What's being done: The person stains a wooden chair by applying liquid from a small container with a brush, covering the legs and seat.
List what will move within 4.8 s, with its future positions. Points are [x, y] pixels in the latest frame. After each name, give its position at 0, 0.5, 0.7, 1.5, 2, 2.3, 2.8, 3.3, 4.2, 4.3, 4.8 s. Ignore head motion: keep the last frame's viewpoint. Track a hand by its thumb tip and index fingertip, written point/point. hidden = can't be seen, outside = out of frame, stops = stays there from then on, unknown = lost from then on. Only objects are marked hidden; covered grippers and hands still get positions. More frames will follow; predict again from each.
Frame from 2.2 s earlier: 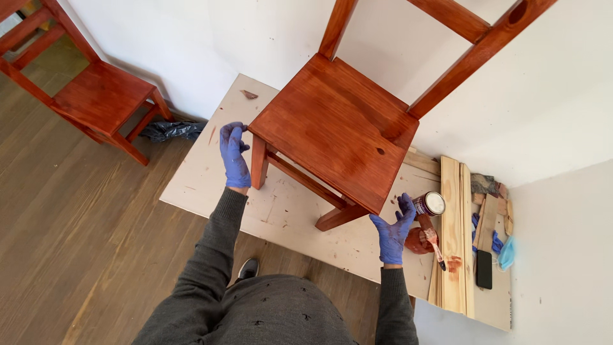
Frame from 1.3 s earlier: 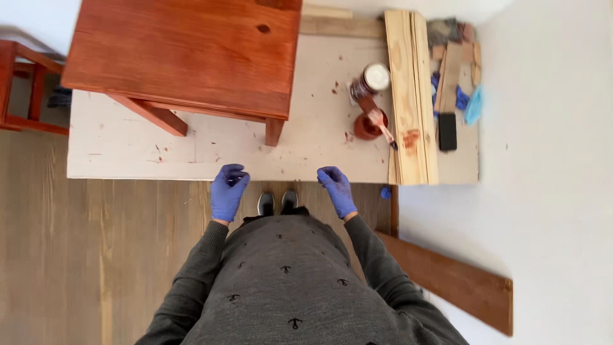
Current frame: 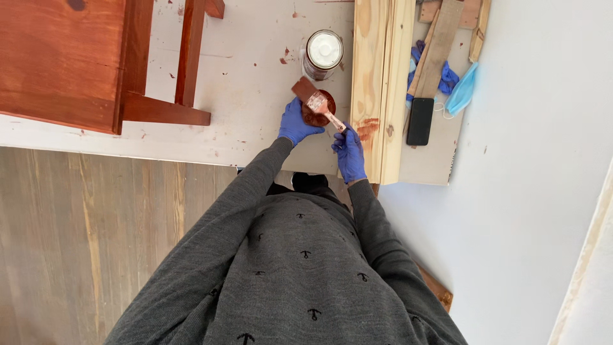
small plastic stain container: [318, 108] [292, 123] [249, 145] [90, 309] [50, 308] outside outside outside outside outside outside
paintbrush with black-tipped handle: [322, 107] [350, 121] [294, 146] [84, 343] [43, 334] outside outside outside outside outside outside
left hand: [324, 132]/[307, 97] [307, 141]/[283, 104] [278, 156]/[242, 126] [159, 263]/[91, 267] [129, 261]/[56, 270] [78, 239]/outside outside outside outside outside outside
right hand: [349, 131]/[346, 121] [405, 101]/[397, 106] [347, 116]/[337, 116] [142, 272]/[135, 273] [97, 270]/[91, 267] [44, 249]/[22, 249] outside outside outside outside outside

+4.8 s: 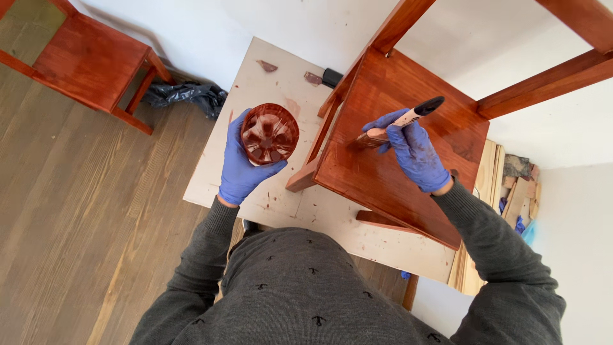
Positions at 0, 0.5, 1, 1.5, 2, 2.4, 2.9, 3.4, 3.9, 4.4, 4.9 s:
small plastic stain container: [269, 134] [267, 142] [263, 150] [260, 151] [263, 152] [267, 152] [269, 148] [279, 143] [275, 140] [286, 135] [277, 137]
paintbrush with black-tipped handle: [393, 127] [388, 121] [384, 82] [357, 130] [391, 114] [407, 61] [372, 92] [386, 78] [371, 84] [415, 73] [408, 82]
left hand: [286, 163]/[249, 109] [284, 171]/[247, 118] [280, 176]/[245, 129] [280, 181]/[239, 129] [281, 180]/[241, 128] [285, 175]/[249, 129] [287, 175]/[250, 124] [298, 171]/[264, 118] [293, 169]/[259, 116] [303, 164]/[272, 108] [293, 164]/[261, 113]
right hand: [389, 123]/[379, 126] [368, 135]/[373, 113] [364, 92]/[370, 83] [332, 157]/[334, 135] [362, 148]/[370, 113] [387, 68]/[392, 61] [363, 101]/[363, 85] [367, 96]/[369, 74] [361, 91]/[373, 88] [389, 93]/[395, 71] [392, 86]/[394, 83]

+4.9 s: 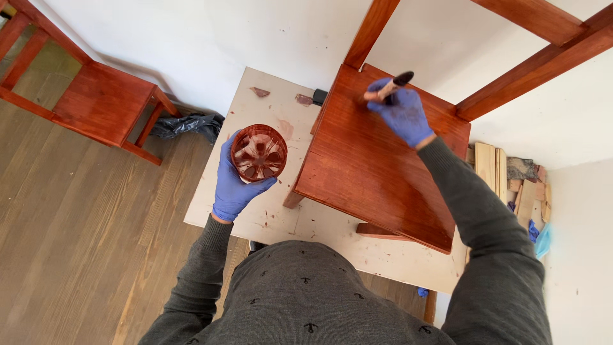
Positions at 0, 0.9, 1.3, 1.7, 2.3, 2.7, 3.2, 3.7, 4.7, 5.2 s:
small plastic stain container: [259, 153] [251, 156] [248, 160] [250, 159] [258, 157] [270, 160] [292, 177] [322, 229] [260, 219] [250, 196]
paintbrush with black-tipped handle: [379, 93] [398, 48] [399, 43] [403, 50] [366, 168] [404, 113] [408, 135] [391, 109] [362, 68] [338, 145]
left hand: [276, 177]/[242, 132] [268, 180]/[235, 134] [265, 184]/[233, 138] [266, 183]/[236, 136] [271, 188]/[246, 130] [281, 193]/[258, 129] [311, 208]/[276, 146] [344, 253]/[303, 204] [289, 246]/[235, 199] [279, 222]/[230, 176]
right hand: [364, 98]/[368, 95] [385, 51]/[387, 52] [391, 50]/[390, 45] [394, 58]/[395, 46] [344, 183]/[348, 165] [385, 120]/[390, 103] [385, 155]/[389, 133] [373, 120]/[372, 110] [353, 73]/[352, 63] [319, 158]/[318, 141]

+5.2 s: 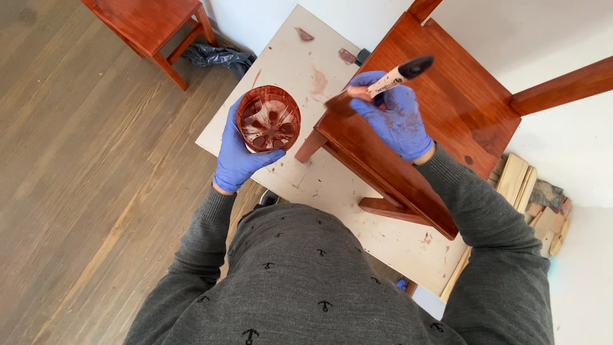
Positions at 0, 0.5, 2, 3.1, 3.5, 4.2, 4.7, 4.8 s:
small plastic stain container: [267, 119] [268, 111] [272, 115] [286, 113] [283, 110] [286, 109] [295, 98] [297, 94]
paintbrush with black-tipped handle: [374, 90] [372, 100] [427, 133] [444, 74] [462, 50] [457, 37] [418, 71] [421, 70]
left hand: [289, 154]/[252, 92] [281, 146]/[253, 85] [275, 148]/[266, 87] [291, 143]/[279, 86] [293, 138]/[275, 83] [297, 139]/[275, 83] [307, 135]/[283, 68] [307, 131]/[284, 63]
right hand: [349, 100]/[353, 80] [350, 109]/[353, 92] [399, 135]/[410, 120] [423, 74]/[427, 71] [442, 52]/[444, 46] [442, 42]/[443, 31] [403, 82]/[402, 68] [406, 83]/[404, 69]

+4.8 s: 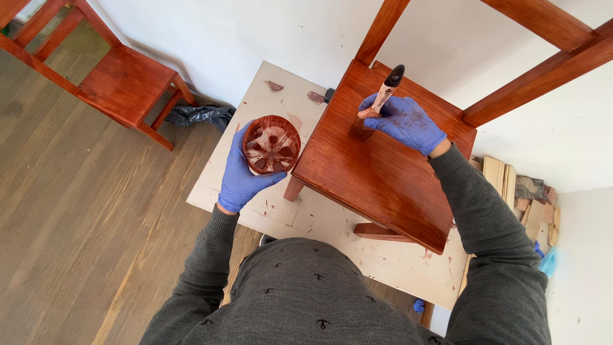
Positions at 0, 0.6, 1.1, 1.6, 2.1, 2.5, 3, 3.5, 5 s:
small plastic stain container: [271, 145] [278, 132] [286, 125] [276, 128] [260, 132] [264, 132] [252, 137] [256, 156] [351, 324]
paintbrush with black-tipped handle: [376, 105] [404, 57] [401, 55] [395, 58] [394, 67] [379, 94] [384, 72] [392, 131] outside
left hand: [286, 175]/[254, 120] [290, 164]/[264, 110] [299, 155]/[274, 101] [289, 160]/[264, 106] [272, 162]/[246, 109] [274, 165]/[252, 109] [263, 168]/[240, 114] [265, 191]/[244, 134] outside/[346, 305]
right hand: [366, 118]/[361, 107] [392, 64]/[395, 50] [384, 66]/[388, 51] [382, 67]/[384, 52] [378, 78]/[382, 65] [366, 112]/[364, 93] [371, 80]/[375, 64] [367, 136]/[384, 118] outside

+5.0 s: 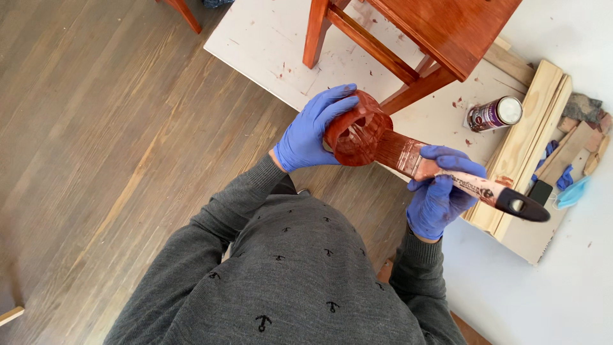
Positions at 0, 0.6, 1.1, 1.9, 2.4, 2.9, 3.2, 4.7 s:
small plastic stain container: [357, 128] [361, 101] [349, 83] [367, 93] [370, 87] [363, 74] [375, 81] [379, 80]
paintbrush with black-tipped handle: [445, 175] [479, 200] [484, 195] [475, 187] [466, 186] [473, 190] [474, 190] [399, 125]
left hand: [356, 167]/[357, 101] [361, 126]/[360, 80] [355, 100]/[325, 63] [372, 112]/[366, 69] [361, 123]/[387, 56] [359, 83]/[337, 59] [379, 96]/[357, 62] [381, 110]/[382, 52]
right hand: [447, 172]/[449, 165] [495, 222]/[528, 220] [499, 214]/[521, 210] [488, 202]/[515, 199] [474, 201]/[511, 201] [489, 212]/[526, 207] [502, 214]/[504, 202] [378, 113]/[389, 106]

